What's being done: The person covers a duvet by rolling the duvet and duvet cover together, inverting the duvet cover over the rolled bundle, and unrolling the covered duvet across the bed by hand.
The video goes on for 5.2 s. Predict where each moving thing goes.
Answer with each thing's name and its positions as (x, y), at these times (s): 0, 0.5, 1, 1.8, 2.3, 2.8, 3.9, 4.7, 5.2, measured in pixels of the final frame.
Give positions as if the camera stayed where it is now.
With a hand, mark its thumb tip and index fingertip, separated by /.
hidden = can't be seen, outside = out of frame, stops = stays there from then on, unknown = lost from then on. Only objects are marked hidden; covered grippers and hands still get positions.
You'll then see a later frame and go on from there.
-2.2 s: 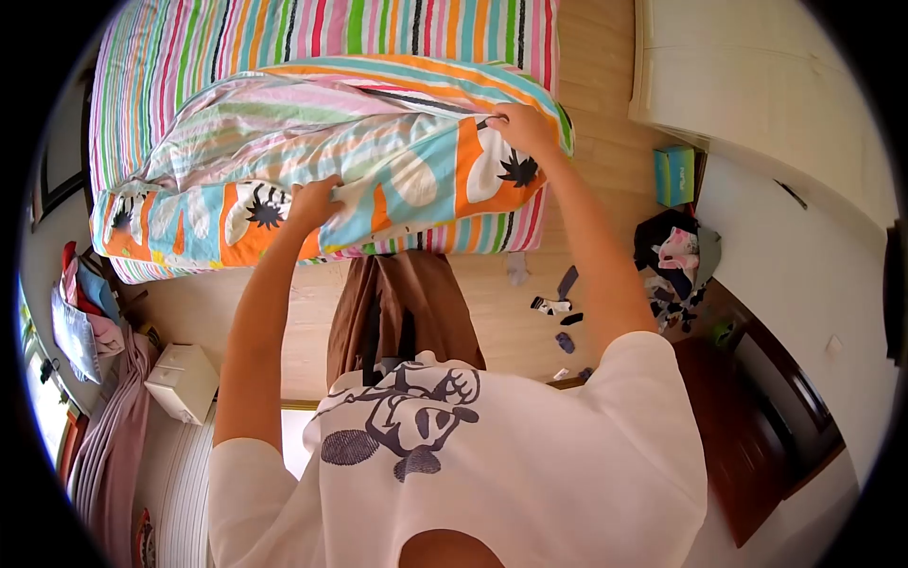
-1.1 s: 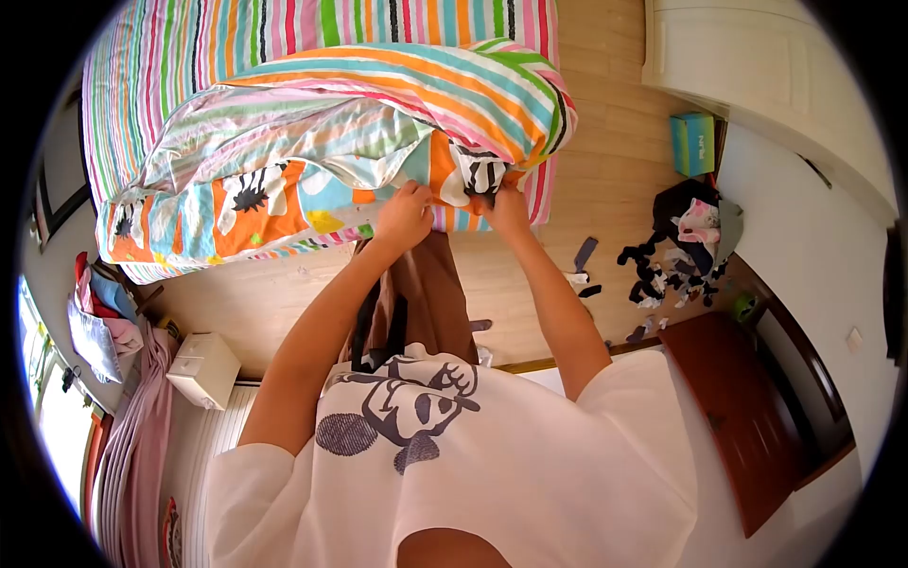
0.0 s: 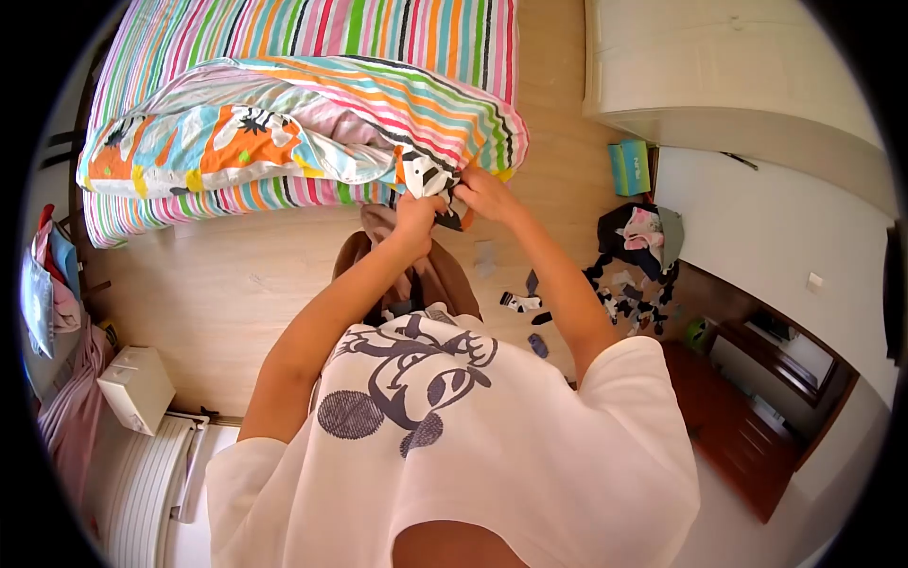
colorful duvet with striped and cartoon-print cover: (312, 135) (296, 150) (376, 93) (380, 87) (361, 97) (373, 90) (387, 80) (379, 95) (365, 100)
left hand: (443, 208)/(441, 185) (429, 225)/(430, 197) (438, 154)/(465, 150) (453, 150)/(462, 147) (430, 144)/(441, 158) (395, 116)/(391, 130) (427, 131)/(436, 128) (414, 130)/(428, 132) (394, 144)/(388, 151)
right hand: (457, 190)/(463, 189) (427, 187)/(427, 191) (471, 182)/(461, 169) (481, 141)/(480, 130) (447, 160)/(446, 161) (457, 142)/(451, 141) (478, 118)/(478, 125) (451, 157)/(444, 155) (463, 152)/(449, 151)

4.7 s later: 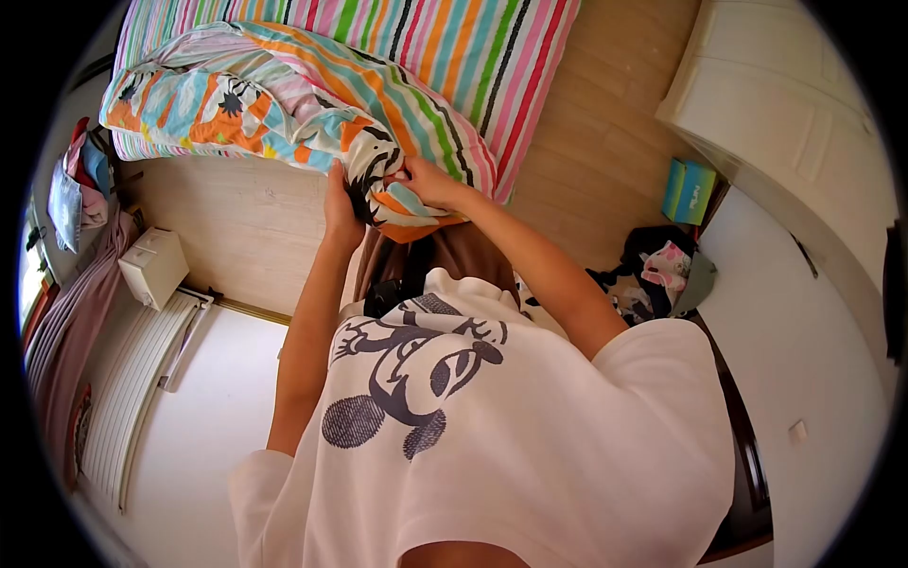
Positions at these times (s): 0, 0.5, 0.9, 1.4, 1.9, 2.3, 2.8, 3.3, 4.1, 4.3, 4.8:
colorful duvet with striped and cartoon-print cover: (309, 111) (302, 111) (301, 114) (297, 113) (302, 114) (294, 109) (244, 146) (248, 114) (335, 122) (358, 124) (367, 116)
left hand: (338, 159)/(364, 154) (336, 156)/(330, 162) (274, 174)/(273, 182) (374, 151)/(386, 156) (361, 165)/(375, 157) (316, 183)/(310, 159) (255, 186)/(270, 154) (204, 71)/(217, 59) (467, 77)/(466, 65) (482, 88)/(476, 84) (432, 171)/(426, 168)
right hand: (387, 185)/(383, 178) (396, 185)/(389, 175) (399, 179)/(403, 182) (388, 169)/(397, 172) (404, 221)/(401, 145) (403, 210)/(400, 172) (421, 272)/(384, 266) (459, 231)/(451, 193) (446, 230)/(431, 219) (461, 233)/(449, 222) (473, 165)/(475, 160)

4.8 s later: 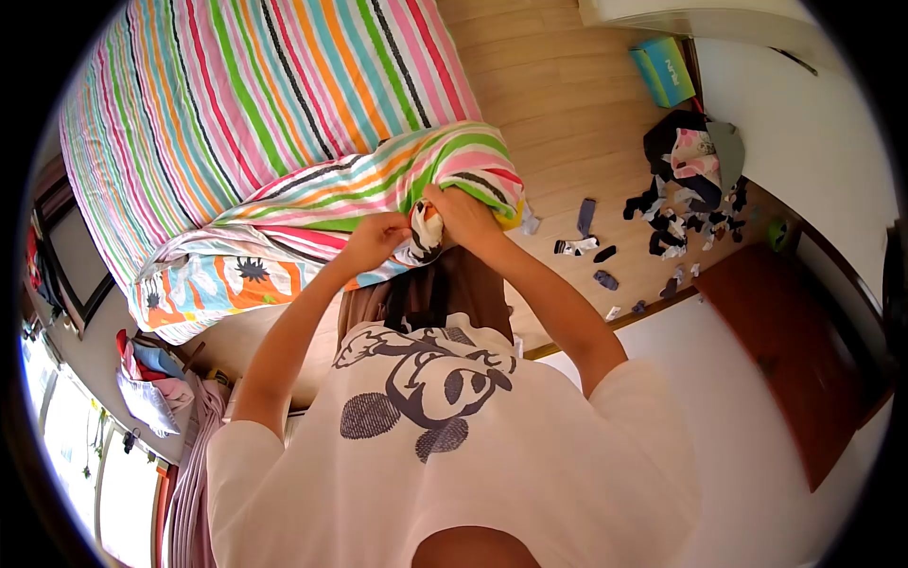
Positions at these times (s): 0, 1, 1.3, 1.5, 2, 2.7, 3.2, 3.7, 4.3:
colorful duvet with striped and cartoon-print cover: (326, 227) (338, 256) (330, 240) (335, 242) (325, 227) (333, 196) (307, 167) (301, 169) (295, 186)
left hand: (406, 233)/(401, 233) (503, 240)/(495, 228) (447, 185)/(439, 177) (440, 193)/(439, 186) (417, 221)/(427, 208) (387, 146)/(387, 130) (292, 67)/(288, 65) (383, 70)/(378, 83) (384, 80)/(380, 71)
right hand: (435, 204)/(435, 199) (422, 268)/(416, 252) (449, 229)/(443, 218) (461, 219)/(456, 213) (450, 199)/(444, 195) (473, 181)/(467, 179) (449, 123)/(437, 116) (451, 138)/(437, 130) (469, 124)/(459, 106)

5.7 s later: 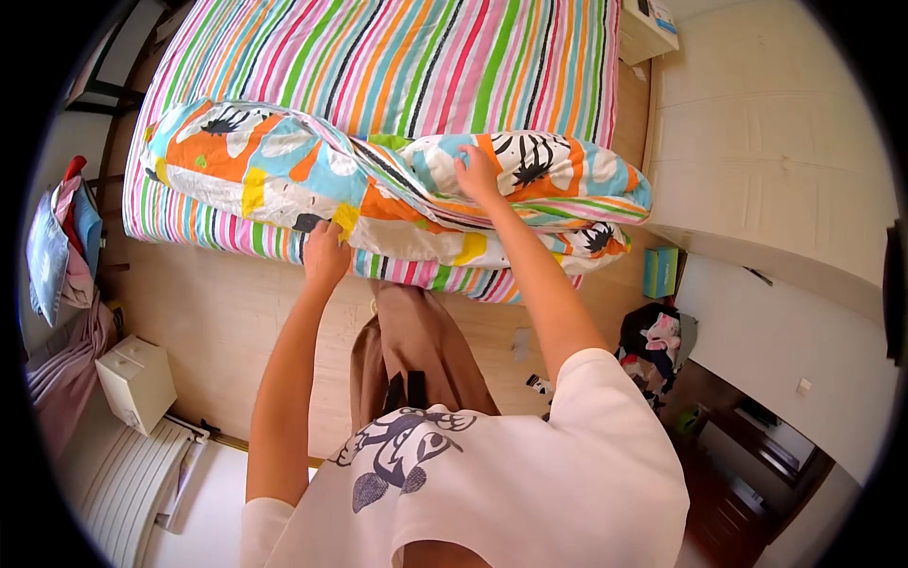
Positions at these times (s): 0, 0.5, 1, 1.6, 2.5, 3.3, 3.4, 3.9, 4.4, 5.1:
colorful duvet with striped and cartoon-print cover: (390, 192) (392, 180) (395, 182) (383, 185) (361, 191) (300, 172) (292, 164) (284, 166) (275, 180) (214, 176)
left hand: (346, 245)/(339, 230) (349, 211)/(323, 160) (351, 211)/(323, 162) unknown
right hand: (455, 159)/(460, 147) (467, 126)/(472, 116) (483, 102)/(487, 103) (484, 92)/(485, 94) (414, 319)/(421, 321) (301, 153)/(313, 145) (291, 163)/(298, 152) (254, 131)/(260, 142) (246, 242)/(246, 238) (186, 161)/(195, 154)

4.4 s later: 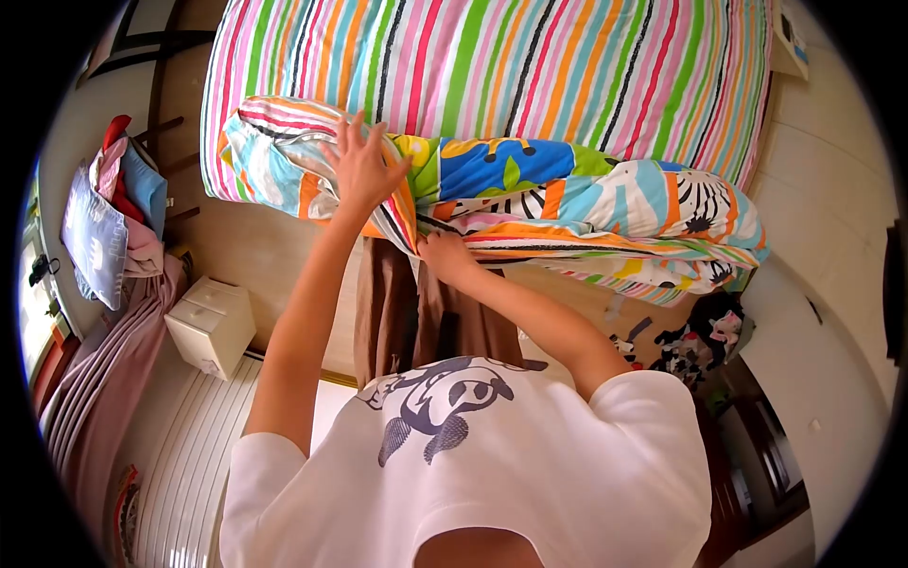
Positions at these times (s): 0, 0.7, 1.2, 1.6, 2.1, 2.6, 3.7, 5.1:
colorful duvet with striped and cartoon-print cover: (482, 199) (401, 190) (358, 171) (348, 170) (308, 146) (419, 182) (522, 145) (466, 107)
left hand: (401, 151)/(380, 123) (269, 183)/(258, 181) (216, 156)/(217, 134) (226, 215)/(233, 203) (258, 182)/(265, 155) (285, 215)/(283, 205) (300, 50)/(307, 48) (281, 48)/(291, 61)
right hand: (430, 253)/(426, 246) (338, 156)/(348, 143) (309, 184)/(320, 128) (305, 155)/(316, 132) (274, 110)/(274, 95) (453, 241)/(459, 248) (663, 99)/(662, 99) (638, 105)/(624, 95)

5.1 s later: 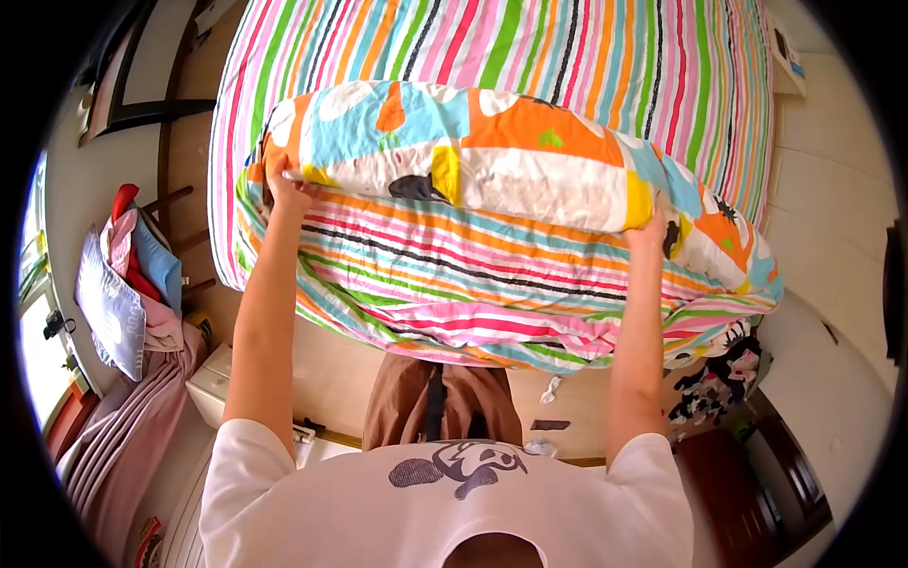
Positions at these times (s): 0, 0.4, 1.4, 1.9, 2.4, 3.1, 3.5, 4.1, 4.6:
colorful duvet with striped and cartoon-print cover: (482, 220) (450, 202) (389, 165) (467, 179) (610, 276) (681, 296) (710, 296) (775, 292) (777, 277)
left hand: (281, 150)/(294, 161) (302, 202)/(286, 183) (261, 220)/(254, 210) (345, 239)/(342, 212) (486, 328)/(480, 311) (689, 335)/(684, 318) (738, 314)/(732, 287) (769, 322)/(768, 305) (777, 285)/(769, 288)
right hand: (655, 194)/(640, 182) (499, 115)/(513, 108) (269, 31)/(291, 7) (494, 293)/(514, 276) (600, 376)/(618, 362) (716, 420)/(724, 412) (753, 396)/(758, 386) (782, 288)/(780, 283) (786, 297)/(782, 291)

